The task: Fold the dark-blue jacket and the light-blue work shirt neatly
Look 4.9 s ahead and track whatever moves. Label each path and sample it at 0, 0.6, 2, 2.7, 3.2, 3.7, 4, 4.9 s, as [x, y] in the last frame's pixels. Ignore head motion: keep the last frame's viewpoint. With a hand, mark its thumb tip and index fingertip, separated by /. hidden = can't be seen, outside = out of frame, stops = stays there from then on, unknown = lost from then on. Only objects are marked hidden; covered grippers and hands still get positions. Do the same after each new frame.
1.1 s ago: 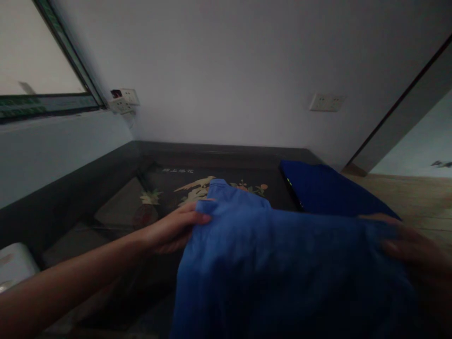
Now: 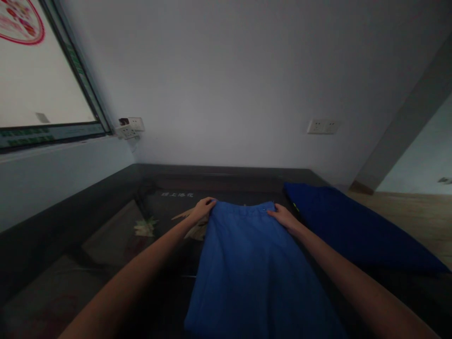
light-blue work shirt: [254, 268] [252, 281] [243, 281] [245, 291] [247, 287] [246, 283] stops
left hand: [215, 202]/[217, 202] [201, 260]/[206, 242] outside outside outside outside outside/[193, 327] outside/[188, 314]
right hand: [267, 210]/[266, 209] [240, 199]/[238, 196] [211, 205]/[212, 204] stops

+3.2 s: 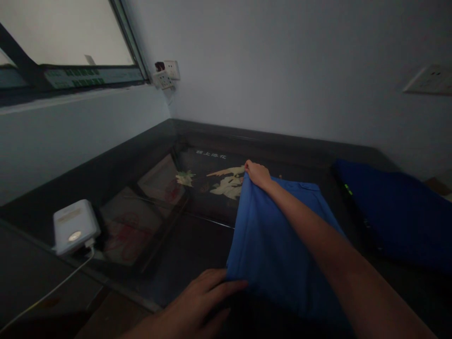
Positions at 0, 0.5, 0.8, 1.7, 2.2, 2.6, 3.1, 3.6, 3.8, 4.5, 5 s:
light-blue work shirt: [282, 250] [283, 247] [282, 246] [282, 245] [290, 241] [290, 241] [290, 241] [290, 241] [290, 241] [293, 237] [290, 235]
left hand: [222, 312]/[249, 285] [218, 304]/[237, 275] [218, 292]/[235, 265] [217, 268]/[231, 255] [265, 273]/[278, 250] [264, 274]/[280, 252] [264, 264]/[279, 244] [269, 277]/[288, 259] stops
right hand: [246, 169]/[245, 168] [247, 168]/[246, 168] [244, 167]/[245, 168] [244, 169]/[245, 170] [242, 171]/[243, 170] [243, 171]/[240, 167] [283, 172]/[276, 174] outside [386, 338]/[393, 338] [396, 323]/outside [385, 333]/[397, 326]

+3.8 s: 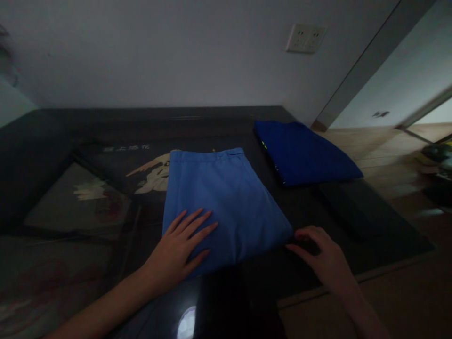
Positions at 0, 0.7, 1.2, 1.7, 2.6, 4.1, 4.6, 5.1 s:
left hand: [206, 248]/[218, 225] [205, 249]/[218, 226] [206, 251]/[219, 226] [204, 253]/[219, 227] [203, 251]/[219, 226] [200, 250]/[218, 226] [194, 236]/[208, 219] [183, 218]/[195, 203]
right hand: [286, 244]/[291, 240] [289, 232]/[304, 236] [286, 240]/[292, 231] [287, 238]/[300, 242] [281, 200]/[278, 198] [226, 170]/[223, 159] [221, 160]/[221, 150] [222, 159]/[221, 150]

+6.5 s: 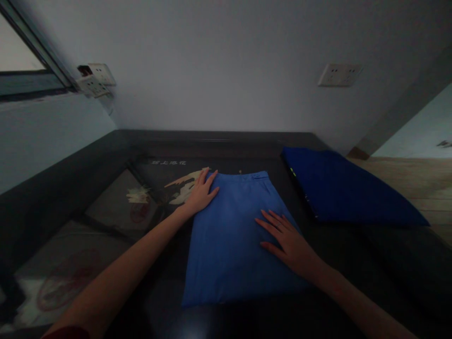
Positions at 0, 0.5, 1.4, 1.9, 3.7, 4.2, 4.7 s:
light-blue work shirt: [240, 235] [244, 235] [243, 238] [252, 234] [339, 186] stops
left hand: [218, 188]/[216, 171] [203, 180]/[201, 179] [215, 180]/[214, 176] [221, 172]/[223, 167] [303, 144]/[300, 146] [327, 178]/[328, 167] [359, 206]/[354, 194]
right hand: [261, 244]/[255, 220] [329, 249]/[321, 231] [297, 252]/[282, 240] [308, 253]/[294, 223] [403, 203]/[385, 191] [393, 172]/[391, 164] [314, 160]/[316, 153]

